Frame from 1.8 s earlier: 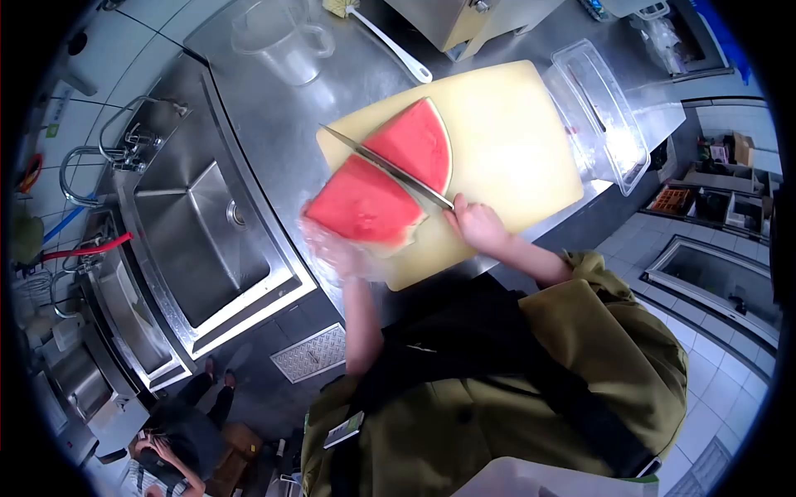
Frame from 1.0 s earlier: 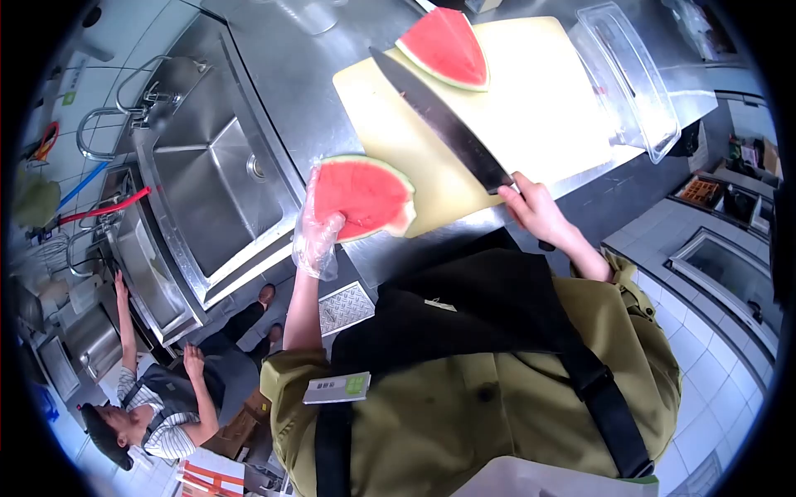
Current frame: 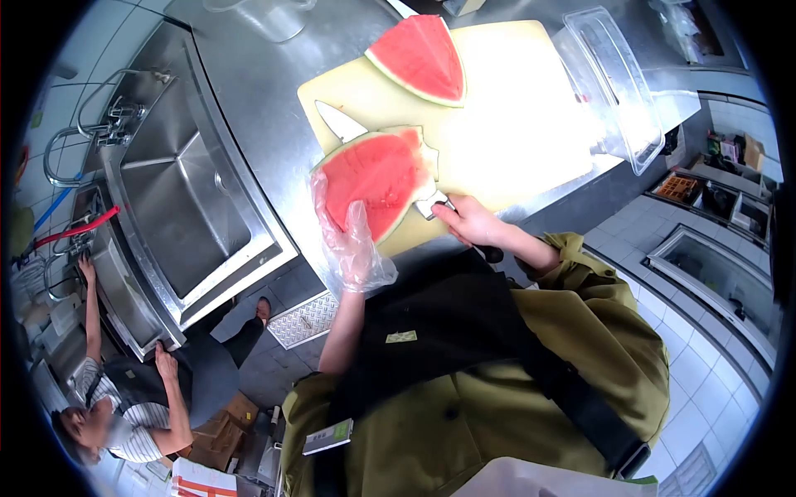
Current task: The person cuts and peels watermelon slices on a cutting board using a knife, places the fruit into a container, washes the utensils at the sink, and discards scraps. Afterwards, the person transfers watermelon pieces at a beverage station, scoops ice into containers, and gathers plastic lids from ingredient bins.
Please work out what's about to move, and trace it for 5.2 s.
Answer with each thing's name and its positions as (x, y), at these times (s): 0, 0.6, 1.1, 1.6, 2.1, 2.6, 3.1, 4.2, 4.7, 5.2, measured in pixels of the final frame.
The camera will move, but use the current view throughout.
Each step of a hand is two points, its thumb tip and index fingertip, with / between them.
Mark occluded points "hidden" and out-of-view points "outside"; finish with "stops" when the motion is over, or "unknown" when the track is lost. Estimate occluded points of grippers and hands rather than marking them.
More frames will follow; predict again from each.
large kitchen knife: (404, 184) (383, 166) (399, 165) (368, 186) (396, 149) (366, 212) (389, 162) (398, 201) (402, 178) (410, 206)
watermelon slice: (376, 180) (356, 192) (342, 208) (343, 209) (325, 198) (343, 211) (345, 205) (368, 213) (373, 211) (384, 209)
small watermelon rind piece: hidden (380, 146) (425, 145) (425, 145) (425, 145) (425, 145) (425, 145) (425, 145) (425, 145) hidden
pale watermelon rind piece: hidden hidden hidden (340, 171) (387, 96) (381, 79) (381, 79) (381, 79) (381, 79) hidden
rounded rind piece with pink center: hidden hidden hidden hidden hidden (345, 169) (389, 122) (385, 97) stops
long watermelon rind piece: hidden hidden hidden hidden hidden hidden hidden (409, 195) (424, 187) (466, 137)
left hand: (359, 202)/(323, 179) (360, 211)/(317, 185) (317, 220)/(315, 195) (322, 208)/(311, 194) (319, 210)/(287, 181) (358, 211)/(347, 181) (339, 208)/(339, 176) (388, 245)/(385, 216) (374, 242)/(375, 210) (376, 248)/(367, 203)
right hand: (435, 211)/(445, 221) (445, 223)/(462, 218) (460, 229)/(473, 219) (446, 231)/(459, 225) (438, 200)/(452, 200) (443, 256)/(455, 251) (438, 203)/(451, 205) (489, 234)/(490, 213) (455, 194)/(466, 186) (482, 242)/(498, 234)

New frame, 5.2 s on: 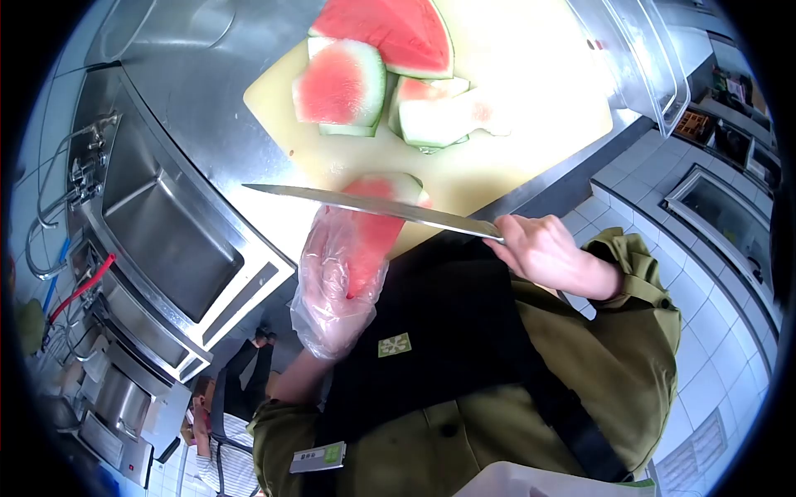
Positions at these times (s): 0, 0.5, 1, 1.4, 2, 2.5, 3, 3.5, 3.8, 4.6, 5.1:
large kitchen knife: (404, 211) (416, 140) (516, 138) (624, 88) (603, 71) (563, 78) (534, 92) (600, 108) (599, 96) (581, 58) (597, 91)
watermelon slice: (373, 226) (351, 222) (360, 186) (556, 47) (527, 45) (529, 40) (527, 41) (566, 43) (563, 38) (536, 30) (536, 48)
left hand: (373, 270)/(350, 228) (357, 250)/(322, 204) (335, 211)/(343, 179) (547, 41)/(545, 40) (520, 84)/(511, 77) (511, 79)/(501, 77) (502, 86)/(497, 88) (572, 85)/(559, 11) (584, 56)/outside (570, 58)/(516, 3) outside
right hand: (494, 244)/(512, 233) (473, 168)/(487, 162) (551, 226)/(553, 215) (637, 164)/(639, 153) (628, 142)/(635, 144) (595, 137)/(601, 139) (572, 153)/(578, 153) (616, 168)/(618, 172) (614, 142)/(612, 146) (613, 116)/(615, 116) (613, 141)/(605, 142)

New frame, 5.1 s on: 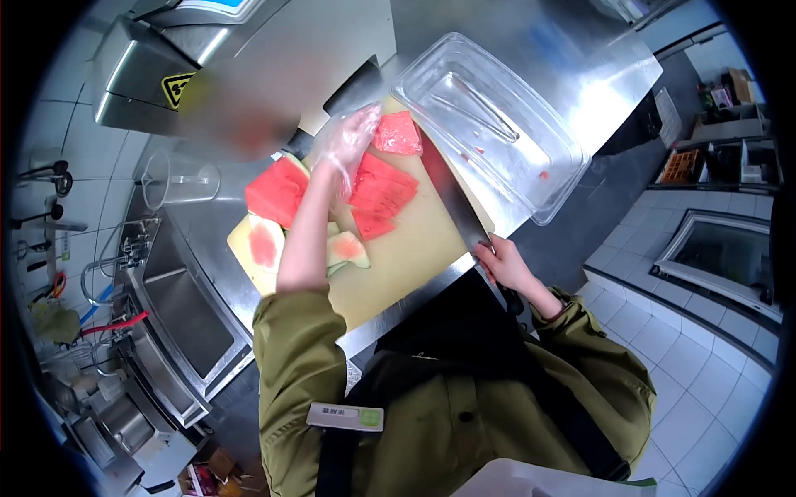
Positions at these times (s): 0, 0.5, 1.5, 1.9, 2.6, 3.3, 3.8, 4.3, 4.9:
large kitchen knife: (456, 205) (410, 253) (531, 135) (534, 151) (570, 155) (588, 162) (427, 222) (440, 194) (398, 211)
watermelon slice: (379, 194) (387, 192) (477, 113) stops
watermelon wedge: (276, 191) (276, 191) (276, 191) (276, 191) (276, 191) (276, 191) (290, 197) (365, 196) (361, 194)
square watermelon chunk: (397, 133) (395, 143) (395, 143) (383, 131) (429, 84) (471, 91) stops
small triangular watermelon chunk: (371, 224) (371, 224) (371, 224) (371, 224) (371, 224) (436, 138) hidden hidden hidden
left hand: (378, 121)/(374, 115) (391, 182)/(374, 155) (388, 101)/(380, 97) (388, 128)/(363, 116) (414, 63)/(387, 56) (461, 148)/(448, 113) (267, 182)/(261, 162) (348, 181)/(326, 172) (335, 185)/(320, 172)
right hand: (477, 247)/(476, 249) (411, 284)/(409, 284) (550, 194)/(558, 186) (545, 216)/(551, 215) (559, 223)/(559, 229) (572, 228)/(571, 228) (464, 270)/(467, 276) (462, 250)/(465, 259) (416, 244)/(420, 255)

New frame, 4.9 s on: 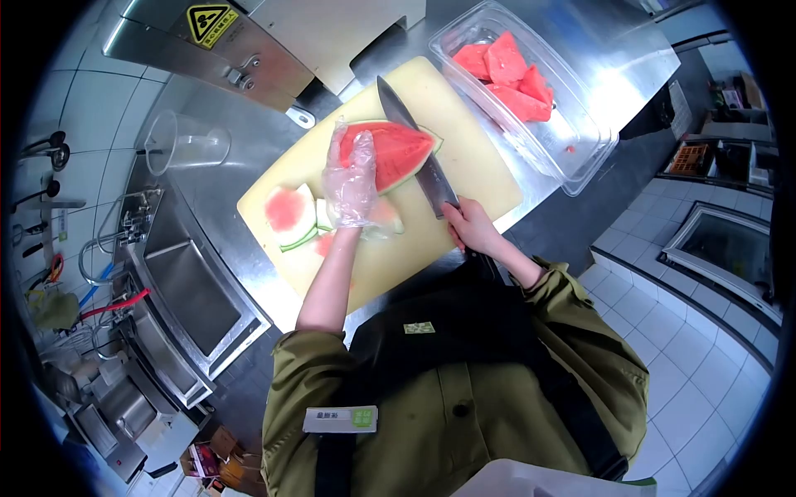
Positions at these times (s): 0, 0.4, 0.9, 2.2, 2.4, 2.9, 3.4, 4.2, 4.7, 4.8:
large kitchen knife: (428, 174) (399, 178) (401, 144) (400, 166) (411, 146) (402, 182) (405, 156) (434, 150) (444, 150) (445, 155)
watermelon wedge: (391, 154) (376, 169) (373, 161) (375, 171) (381, 166) (377, 159) (385, 172) (344, 179) (382, 165) (376, 168)
green striped rind piece: hidden (384, 153) (412, 148) (416, 115) (416, 115) (416, 115) (416, 115) (444, 129) stops
rind piece with red flesh: hidden hidden hidden hidden hidden hidden (406, 146) (414, 96) (413, 83) (413, 83)
left hand: (366, 142)/(348, 128) (371, 175)/(360, 163) (368, 178)/(351, 172) (375, 186)/(371, 165) (396, 184)/(374, 161) (384, 174)/(372, 175) (390, 179)/(376, 175) (328, 184)/(311, 165) (394, 189)/(393, 148) (399, 188)/(411, 164)
right hand: (446, 209)/(449, 221) (460, 224)/(467, 226) (459, 180)/(468, 178) (455, 189)/(461, 185) (469, 183)/(480, 181) (500, 212)/(494, 191) (463, 181)/(472, 179) (478, 189)/(486, 189) (486, 207)/(493, 208) (484, 213)/(493, 215)

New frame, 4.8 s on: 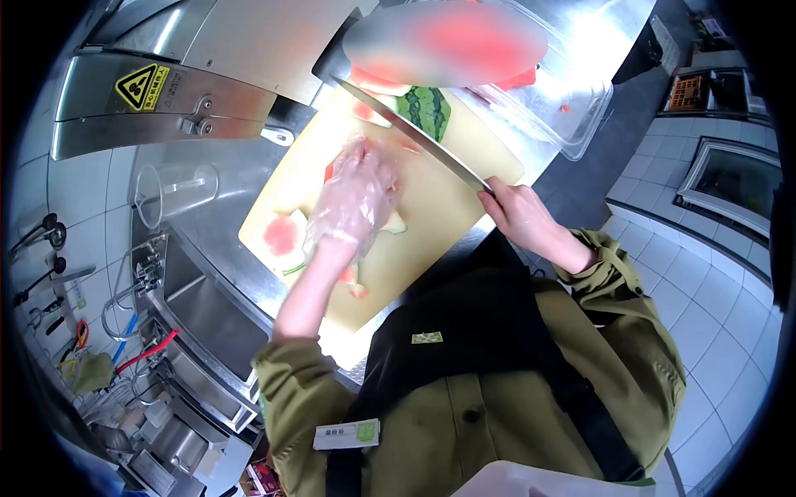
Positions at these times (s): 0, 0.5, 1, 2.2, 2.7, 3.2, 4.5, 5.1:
large kitchen knife: (429, 145) (434, 170) (408, 160) (404, 131) (391, 166) (492, 181) (489, 160) (603, 52)
watermelon wedge: (363, 171) (355, 177) (355, 177) (346, 179) (343, 166) (365, 157) (403, 123) (489, 45)
left hand: (389, 189)/(396, 162) (323, 155)/(322, 154) (323, 218)/(319, 216) (317, 195)/(295, 186) (352, 169)/(311, 189) (379, 140)/(358, 128) (382, 107)/(359, 75) (565, 82)/(561, 77)
right hand: (483, 198)/(493, 198) (496, 237)/(502, 230) (467, 213)/(480, 211) (473, 176)/(488, 172) (443, 179)/(454, 174) (546, 224)/(557, 235) (522, 192)/(533, 201) (633, 101)/(637, 106)

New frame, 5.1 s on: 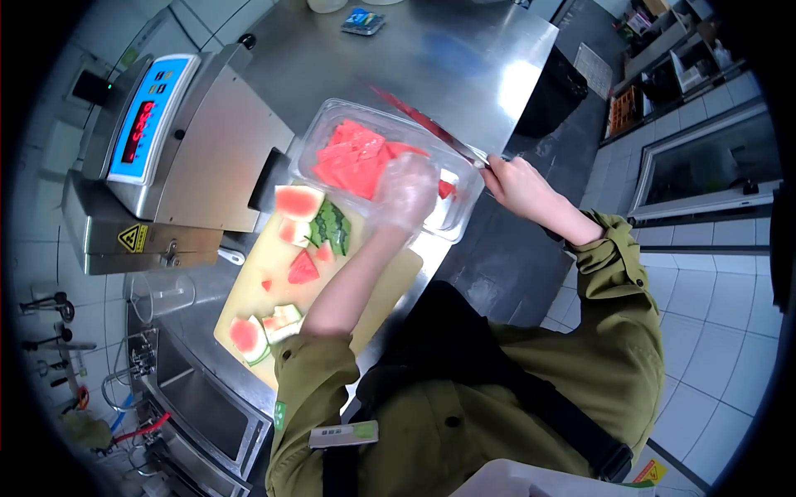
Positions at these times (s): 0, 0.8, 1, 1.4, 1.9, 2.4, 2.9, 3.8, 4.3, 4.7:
large kitchen knife: (448, 138) (479, 115) (473, 113) (477, 127) (491, 104) (467, 136) (485, 123) (425, 166) (448, 165) (319, 275)
small triangular watermelon chunk: (302, 268) (302, 268) (302, 268) (302, 268) (302, 268) (302, 268) (302, 268) (281, 271) hidden hidden
metal tongs: hidden hidden hidden hidden hidden hidden (456, 199) (428, 204) stops
left hand: (426, 178)/(424, 173) (427, 168)/(424, 161) (444, 153)/(436, 146) (436, 168)/(430, 161) (453, 197)/(447, 195) (454, 205)/(444, 205) (465, 195)/(459, 188) (293, 275)/(288, 268) (357, 198)/(345, 179) (255, 371)/(251, 364)
right hand: (485, 172)/(495, 173) (509, 170)/(508, 179) (504, 173)/(502, 180) (502, 184)/(500, 190) (511, 166)/(507, 173) (483, 190)/(483, 199) (493, 177)/(490, 183) (456, 228)/(455, 234) (471, 233)/(467, 237) (375, 300)/(364, 282)

